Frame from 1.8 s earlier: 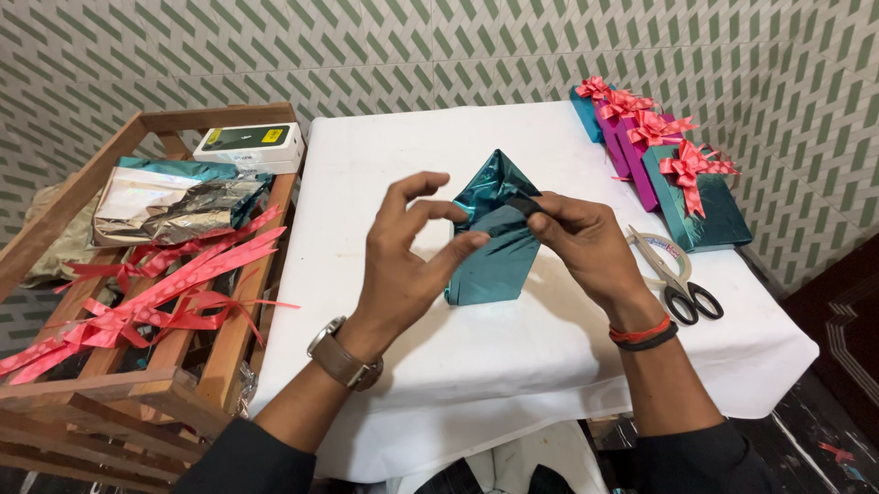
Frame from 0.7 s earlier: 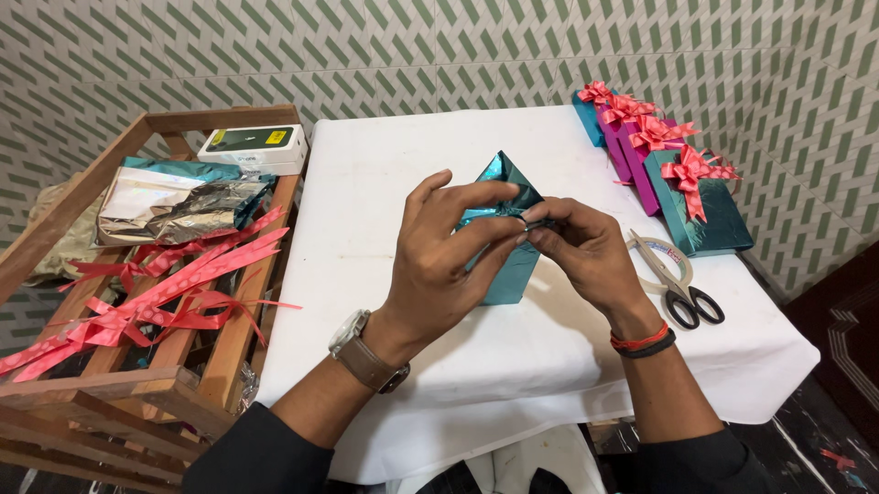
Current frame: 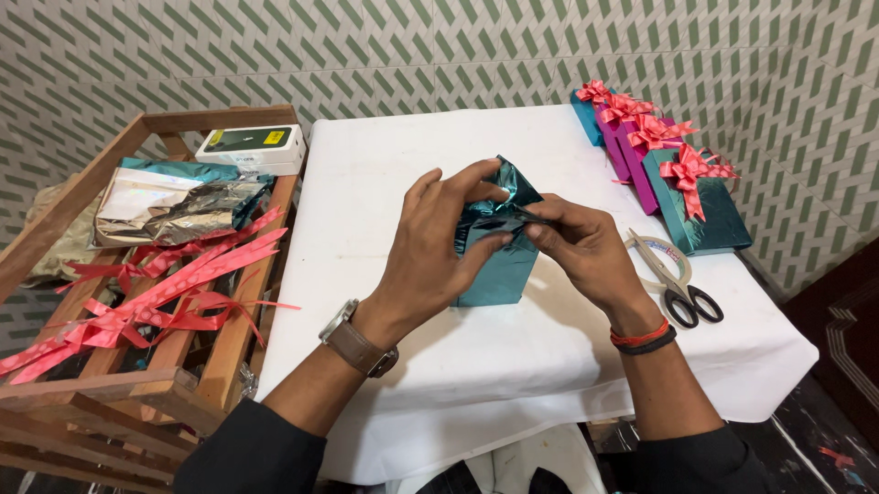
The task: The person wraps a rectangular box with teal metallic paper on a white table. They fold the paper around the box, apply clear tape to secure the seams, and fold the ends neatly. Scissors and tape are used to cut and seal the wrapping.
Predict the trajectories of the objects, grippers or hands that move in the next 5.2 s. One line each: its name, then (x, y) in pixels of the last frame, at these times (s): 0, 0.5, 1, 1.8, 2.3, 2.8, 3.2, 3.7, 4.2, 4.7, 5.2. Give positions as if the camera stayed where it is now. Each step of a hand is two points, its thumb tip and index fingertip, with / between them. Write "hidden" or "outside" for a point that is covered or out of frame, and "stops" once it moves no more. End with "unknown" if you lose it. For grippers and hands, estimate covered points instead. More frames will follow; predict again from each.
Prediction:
left hand: (509, 240)/(495, 159) (481, 240)/(484, 215) (474, 216)/(482, 201) (490, 219)/(478, 188) (483, 199)/(490, 191) (478, 190)/(454, 154) (472, 194)/(464, 187) (480, 191)/(483, 188) (482, 191)/(471, 175) (492, 195)/(489, 209) (490, 197)/(492, 209)
right hand: (533, 232)/(520, 218) (533, 231)/(521, 216) (534, 213)/(518, 204) (533, 217)/(529, 212) (534, 215)/(522, 205) (523, 200)/(529, 169) (526, 201)/(532, 183) (527, 202)/(525, 192) (527, 195)/(513, 197) (515, 136)/(501, 171) (493, 153)/(495, 177)

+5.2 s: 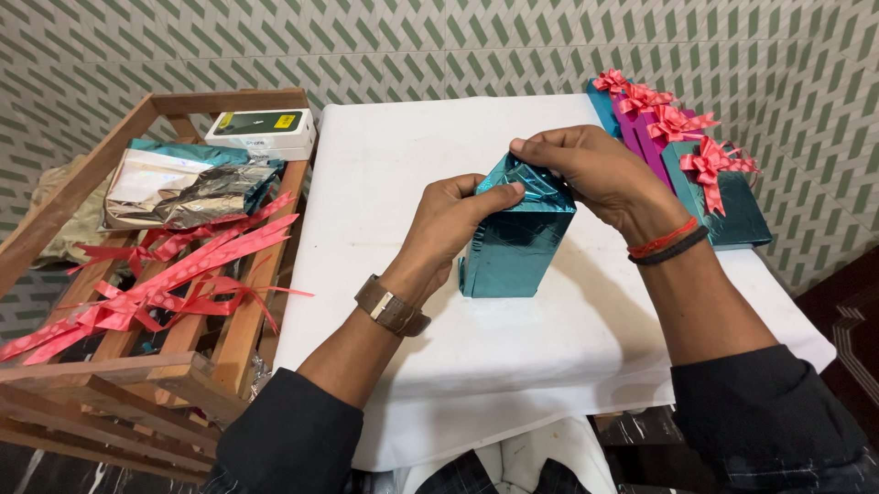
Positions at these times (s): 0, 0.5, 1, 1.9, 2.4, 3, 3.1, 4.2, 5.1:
left hand: (515, 190)/(515, 202) (514, 188)/(514, 202) (512, 184)/(484, 165) (483, 158)/(499, 195) (505, 192)/(501, 176) (516, 193)/(507, 184) (517, 189)/(514, 180) (526, 166)/(526, 175) (505, 166)/(502, 181)
right hand: (519, 144)/(518, 169) (515, 158)/(507, 167) (563, 145)/(526, 181) (549, 185)/(550, 197) (550, 186)/(545, 201) stops

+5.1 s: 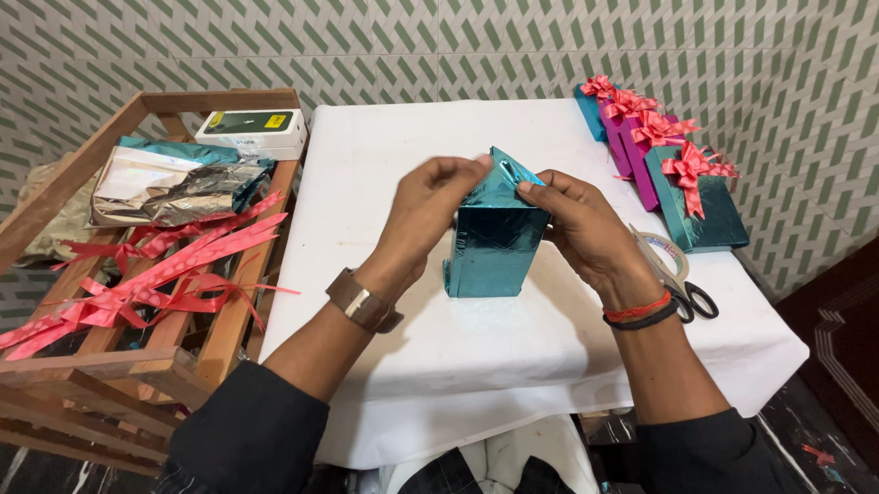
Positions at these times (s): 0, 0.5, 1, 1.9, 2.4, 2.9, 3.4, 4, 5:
left hand: (481, 163)/(482, 178) (486, 179)/(472, 186) (489, 178)/(482, 171) (490, 173)/(492, 181) (459, 159)/(460, 158) (487, 185)/(477, 190) (488, 176)/(491, 184) (484, 177)/(486, 164) (487, 182)/(490, 197)

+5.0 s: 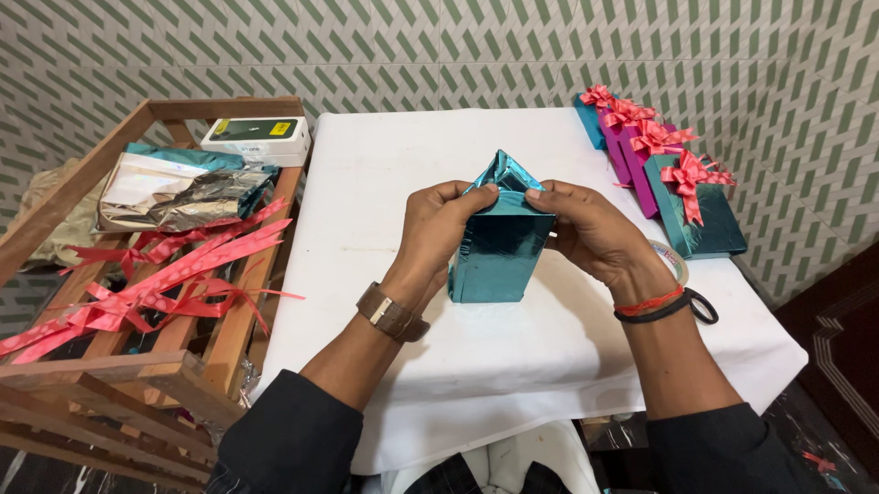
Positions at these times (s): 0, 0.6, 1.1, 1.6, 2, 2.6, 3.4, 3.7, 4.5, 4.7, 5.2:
left hand: (493, 189)/(495, 204) (487, 192)/(493, 199) (487, 196)/(496, 196) (491, 197)/(498, 195) (496, 201)/(499, 194) (490, 196)/(494, 203) (484, 189)/(497, 194) (488, 194)/(503, 188) (496, 196)/(504, 198) stops
right hand: (537, 192)/(531, 199) (532, 191)/(533, 196) (529, 195)/(521, 195) (534, 199)/(526, 193) (536, 201)/(530, 196) (539, 200)/(524, 194) (531, 192)/(519, 184) (535, 198)/(525, 188) (541, 198)/(529, 191) (548, 193)/(534, 194) (557, 198)/(538, 208)

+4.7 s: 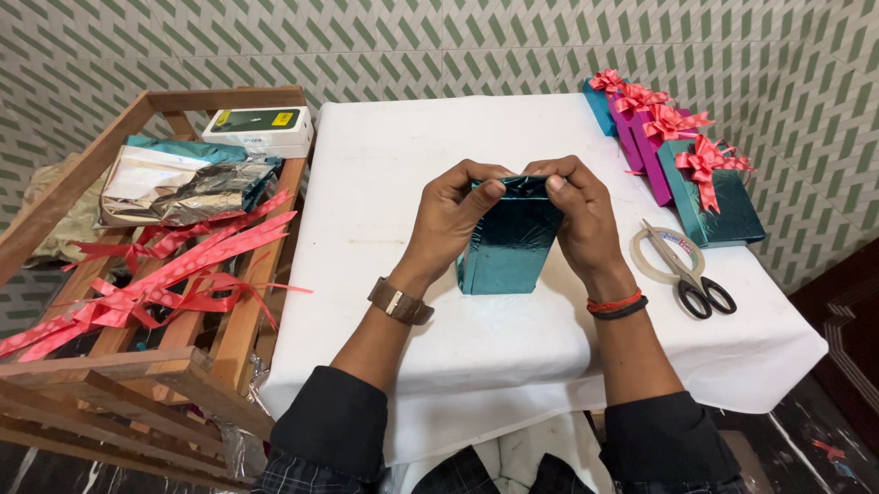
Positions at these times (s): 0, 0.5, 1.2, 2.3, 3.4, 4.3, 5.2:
box in teal metallic wrapping paper: (507, 235) (508, 236) (516, 239) (532, 182) (510, 178) (503, 187) (508, 196)
left hand: (500, 187)/(508, 184) (496, 180)/(508, 190) (517, 214)/(528, 192) (473, 205)/(468, 214) (497, 196)/(477, 176) (502, 188)/(472, 145) (505, 195)/(459, 134)
right hand: (553, 181)/(540, 182) (564, 185)/(544, 196) (524, 235)/(522, 210) (554, 229)/(540, 201) (523, 220)/(529, 189) (513, 157)/(563, 97) (490, 124)/(521, 126)

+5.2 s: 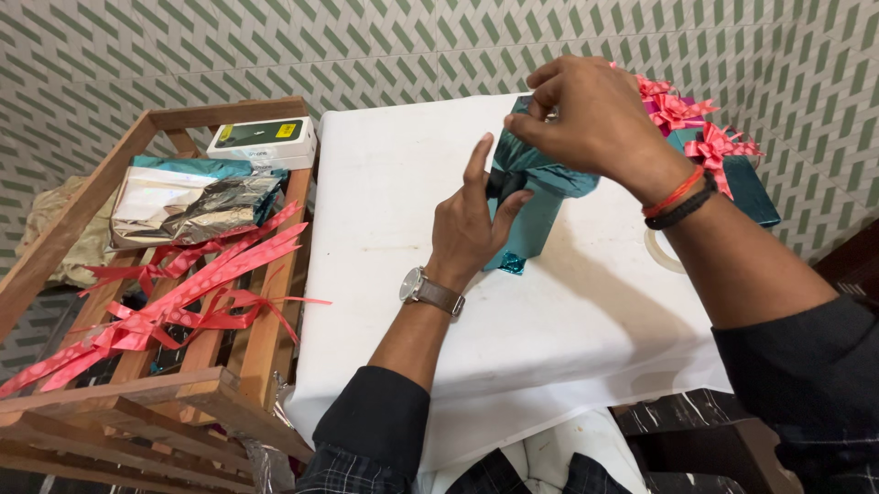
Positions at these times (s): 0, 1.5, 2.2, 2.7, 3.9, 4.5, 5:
box in teal metallic wrapping paper: (534, 196) (539, 192) (537, 191) (542, 196) (548, 197) (553, 210) (552, 213)
left hand: (531, 195)/(482, 137) (528, 203)/(492, 147) (530, 202)/(479, 138) (536, 202)/(485, 135) (539, 198)/(523, 154) (544, 205)/(552, 179) (558, 197)/(567, 185)
right hand: (514, 125)/(543, 126) (549, 48)/(544, 117) (503, 86)/(555, 147) (502, 125)/(534, 154) (556, 225)/(563, 171) (570, 218)/(563, 191) (565, 225)/(563, 187)

